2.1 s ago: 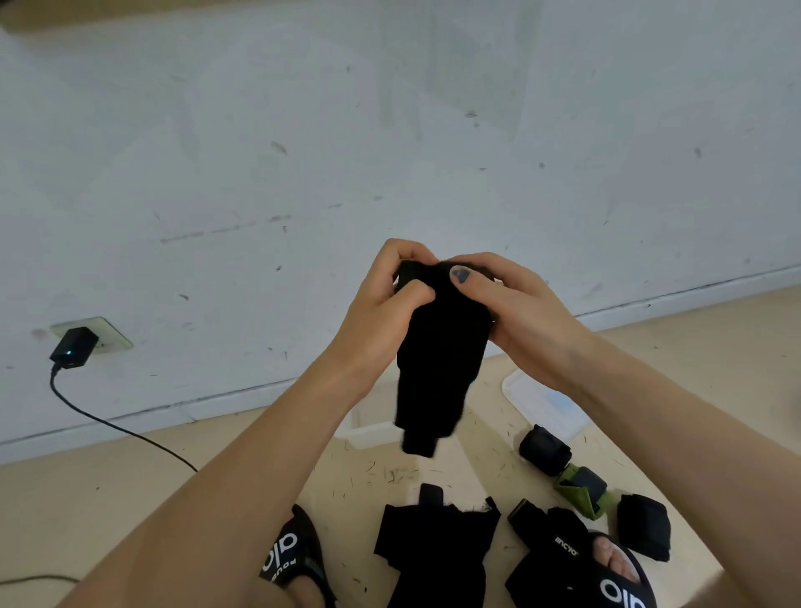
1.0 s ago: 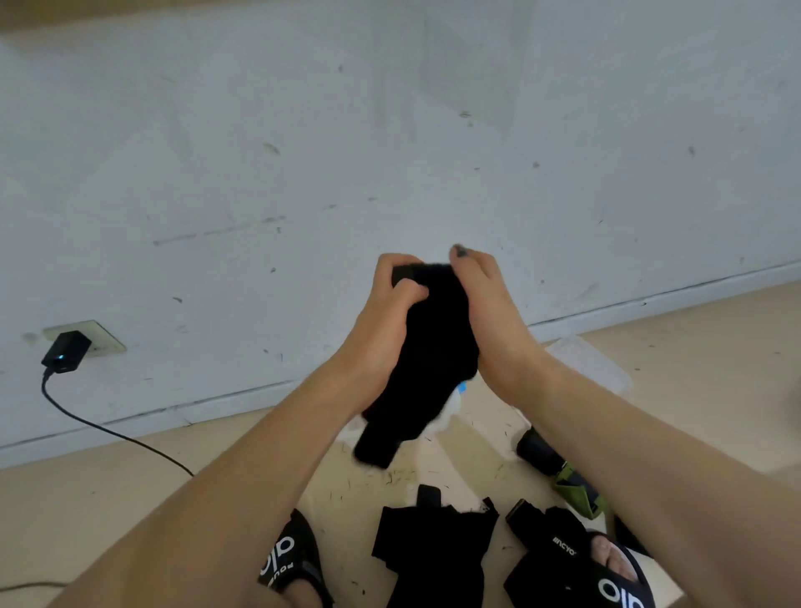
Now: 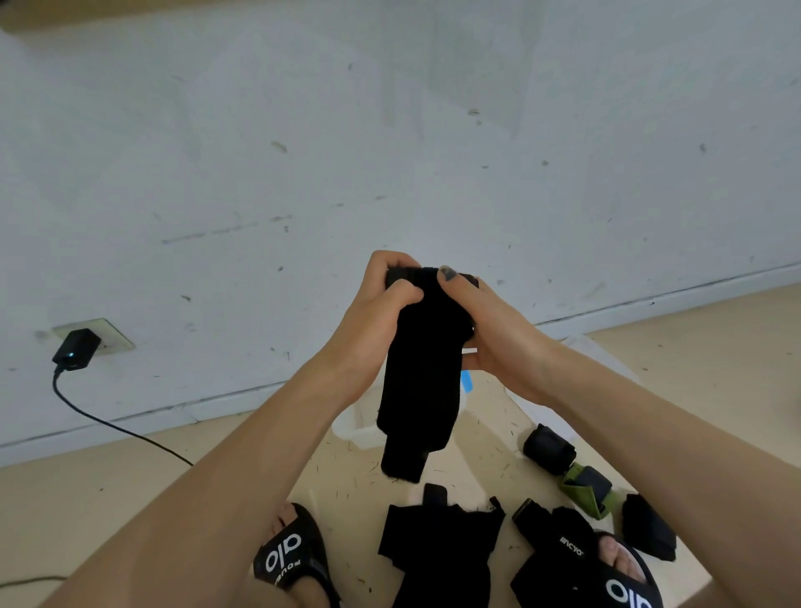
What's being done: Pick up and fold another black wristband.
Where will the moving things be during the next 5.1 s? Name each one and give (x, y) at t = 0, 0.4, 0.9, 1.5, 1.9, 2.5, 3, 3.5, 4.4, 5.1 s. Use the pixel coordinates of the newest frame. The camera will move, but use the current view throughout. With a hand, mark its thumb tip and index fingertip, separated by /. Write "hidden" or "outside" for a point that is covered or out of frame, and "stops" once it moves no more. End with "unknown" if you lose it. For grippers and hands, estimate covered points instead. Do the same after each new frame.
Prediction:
black wristband with yellow XUEYING lettering: (425, 351) (437, 350) (444, 344) (440, 339) (421, 307) (409, 310) (404, 315) (458, 317) (448, 332) (472, 408)
left hand: (418, 293)/(425, 273) (418, 280)/(427, 270) (426, 273)/(431, 264) (432, 289)/(436, 269) (407, 269)/(390, 243) (397, 319)/(404, 289) (390, 327)/(411, 307) (458, 333)/(427, 325) (453, 346)/(471, 302) (477, 429)/(478, 375)
right hand: (436, 272)/(425, 290) (438, 276)/(429, 282) (443, 277)/(437, 281) (443, 280)/(438, 284) (429, 338)/(422, 334) (434, 319)/(422, 297) (457, 337)/(421, 300) (468, 269)/(468, 292) (457, 305)/(444, 302) (487, 399)/(464, 370)

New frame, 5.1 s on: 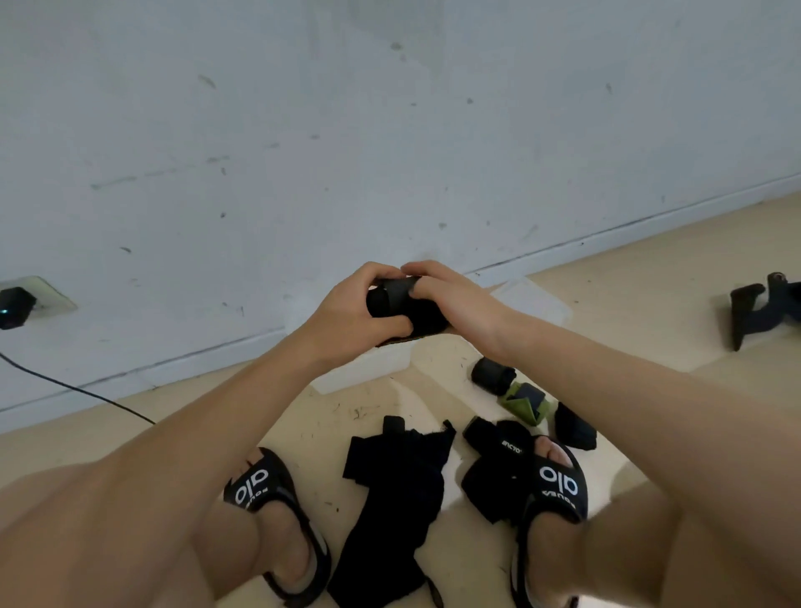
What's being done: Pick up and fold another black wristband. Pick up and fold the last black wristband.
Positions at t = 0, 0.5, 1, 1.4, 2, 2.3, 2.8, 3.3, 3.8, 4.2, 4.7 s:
black wristband with yellow XUEYING lettering: (403, 306) (430, 353) (526, 358) (533, 383) (471, 398) (474, 399) (480, 405) stops
black wristband with white JINCYO logo: (499, 441) (499, 441) (499, 441) (504, 442) (469, 432) (429, 434) (380, 449) (342, 444) (333, 457) (325, 442) (297, 386)
black wristband with white XTEP logo: (491, 489) (491, 489) (491, 489) (491, 489) (485, 465) (442, 456) (412, 464) (392, 466) (390, 467) (385, 461) (386, 386)
small black rolled wristband with gray trim: hidden hidden hidden hidden hidden (468, 446) (434, 450) (501, 445) (499, 452) stops
left hand: (406, 321)/(406, 277) (432, 377)/(434, 330) (487, 422)/(461, 388) (509, 477)/(486, 443) (450, 434)/(459, 435) (416, 436)/(424, 430) (377, 445)/(385, 441) (344, 448)/(343, 427) (329, 473)/(332, 446) (319, 451)/(316, 415) (278, 364)/(320, 339)
right hand: (411, 290)/(395, 276) (437, 391)/(426, 336) (522, 382)/(539, 355) (529, 399)/(545, 382) (471, 412)/(487, 387) (482, 413)/(492, 388) (445, 458)/(436, 439) (485, 475)/(479, 452) (405, 501)/(420, 455) (397, 482)/(416, 455) (365, 361)/(378, 383)

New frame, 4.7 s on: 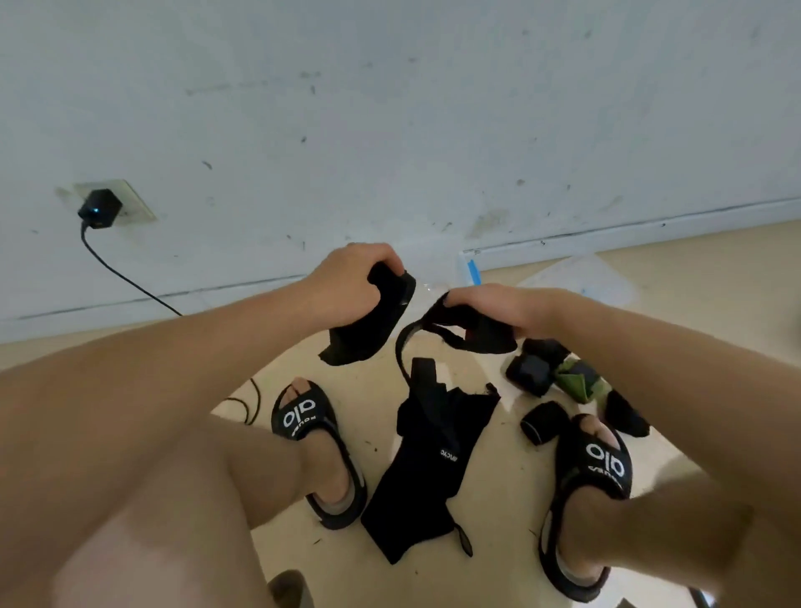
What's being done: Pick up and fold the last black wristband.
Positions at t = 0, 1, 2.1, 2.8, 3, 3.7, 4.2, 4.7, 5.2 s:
black wristband with white JINCYO logo: (373, 313) (394, 300) (400, 298) (386, 279) (380, 292) (358, 320) (373, 309) (395, 312) (399, 315)
black wristband with white XTEP logo: (466, 326) (484, 288) (449, 200) (483, 253) (478, 298) (467, 333) stops
left hand: (360, 286)/(403, 269) (413, 262)/(422, 267) (382, 259)/(385, 266) (372, 269)/(399, 223) (367, 283)/(398, 237) (375, 316)/(379, 307) (392, 303)/(398, 297) (411, 304)/(418, 296) (415, 310)/(422, 300)
right hand: (441, 300)/(449, 325) (456, 282)/(445, 291) (472, 203)/(467, 205) (463, 234)/(465, 238) (456, 279)/(461, 281) (464, 412)/(467, 417) (437, 462)/(462, 458) (427, 467)/(459, 475) (436, 462)/(456, 461)

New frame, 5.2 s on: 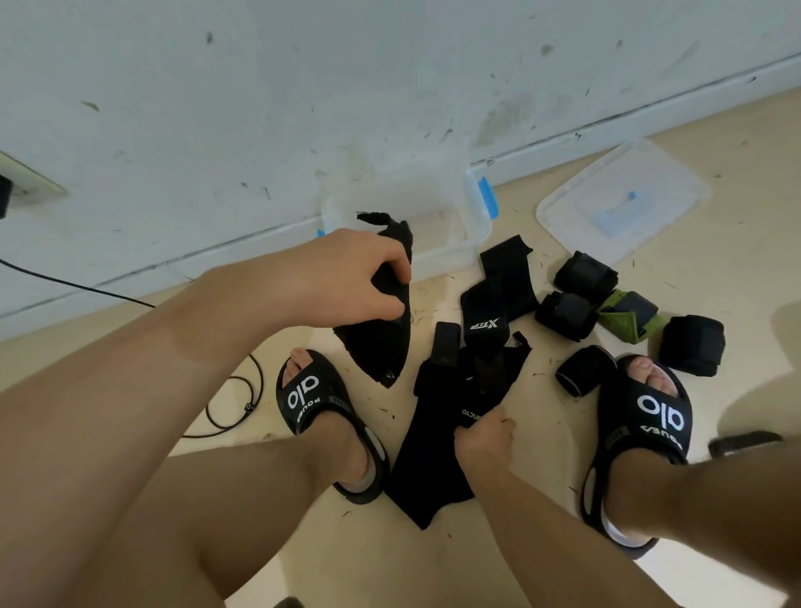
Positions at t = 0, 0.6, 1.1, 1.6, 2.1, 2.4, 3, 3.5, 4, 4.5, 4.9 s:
black wristband with white JINCYO logo: (380, 317) (369, 316) (361, 365) (414, 373) (420, 348) (377, 316) (422, 257) (408, 245) (387, 219) (365, 234) (406, 175)
black wristband with white JINCYO logo: (477, 392) (466, 384) (480, 413) (556, 398) (584, 329) (605, 264) (564, 217) (509, 193) (446, 102) (438, 87) (546, 198)
left hand: (406, 298)/(415, 276) (396, 299)/(405, 273) (404, 352)/(404, 321) (478, 367)/(497, 318) (486, 264)/(463, 293) (423, 243)/(407, 271) (468, 222)/(474, 182) (431, 116)/(463, 125) (344, 60)/(378, 77) (380, 112)/(386, 132) (385, 101)/outside
right hand: (460, 428)/(482, 424) (468, 408)/(474, 394) (486, 391)/(473, 383) (547, 382)/(511, 374) (584, 312)/(575, 289) (639, 256)/(595, 251) (576, 182)/(527, 183) (513, 103)/(485, 126) (490, 193)/(458, 156) (567, 34)/(531, 20) (572, 61)/(580, 68)

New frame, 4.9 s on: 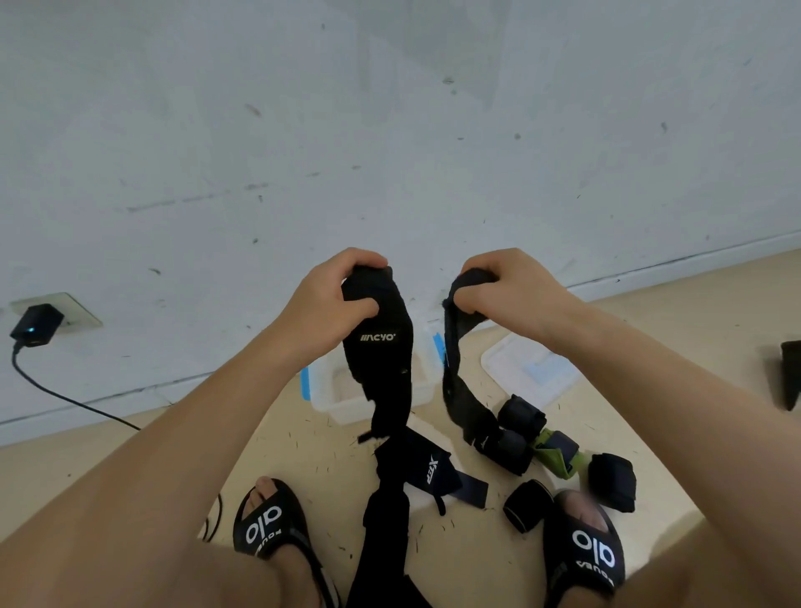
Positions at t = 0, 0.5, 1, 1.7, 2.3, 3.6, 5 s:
black wristband with white JINCYO logo: (378, 345) (398, 364) (388, 349) (414, 369) (411, 351) (385, 302) (375, 321)
black wristband with white JINCYO logo: (458, 364) (461, 372) (445, 363) (439, 306) (431, 363) (440, 325) (417, 343)
left hand: (369, 305)/(386, 264) (404, 277)/(418, 276) (404, 271)/(411, 254) (430, 310)/(438, 312) (419, 286)/(427, 287) (359, 256)/(372, 229) (374, 272)/(396, 256)
right hand: (463, 301)/(464, 307) (480, 299)/(470, 303) (453, 290)/(433, 279) (442, 238)/(430, 225) (444, 237)/(456, 233) (434, 254)/(439, 266) (413, 273)/(394, 277)

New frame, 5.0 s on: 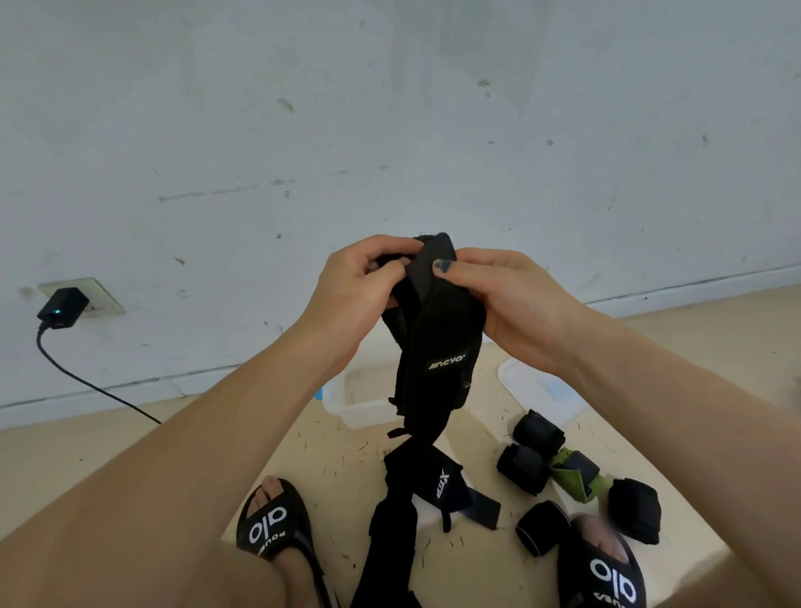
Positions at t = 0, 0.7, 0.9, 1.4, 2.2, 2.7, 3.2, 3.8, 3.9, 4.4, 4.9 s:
black wristband with white JINCYO logo: (398, 320) (400, 345) (397, 345) (393, 350) (418, 334) (429, 333) (440, 346) (440, 337) (429, 338) (449, 342) (435, 353)
black wristband with white JINCYO logo: (441, 345) (450, 357) (449, 353) (436, 356) (433, 338) (443, 333) (455, 334) (457, 337) (446, 339) (467, 337) (450, 350)
left hand: (400, 269)/(424, 254) (409, 257)/(425, 253) (412, 256)/(424, 249) (404, 253)/(417, 244) (397, 246)/(394, 228) (419, 239)/(406, 224) (448, 256)/(421, 245) (436, 266)/(455, 257) (423, 263)/(447, 260) (448, 310)/(465, 304) (441, 308)/(478, 298)
right hand: (441, 272)/(421, 275) (434, 274)/(428, 276) (433, 275)/(437, 279) (424, 267)/(442, 281) (430, 258)/(420, 282) (446, 243)/(430, 256) (469, 228)/(457, 249) (463, 276)/(453, 273) (451, 272)/(442, 285) (468, 251)/(451, 271) (451, 294)/(459, 271)

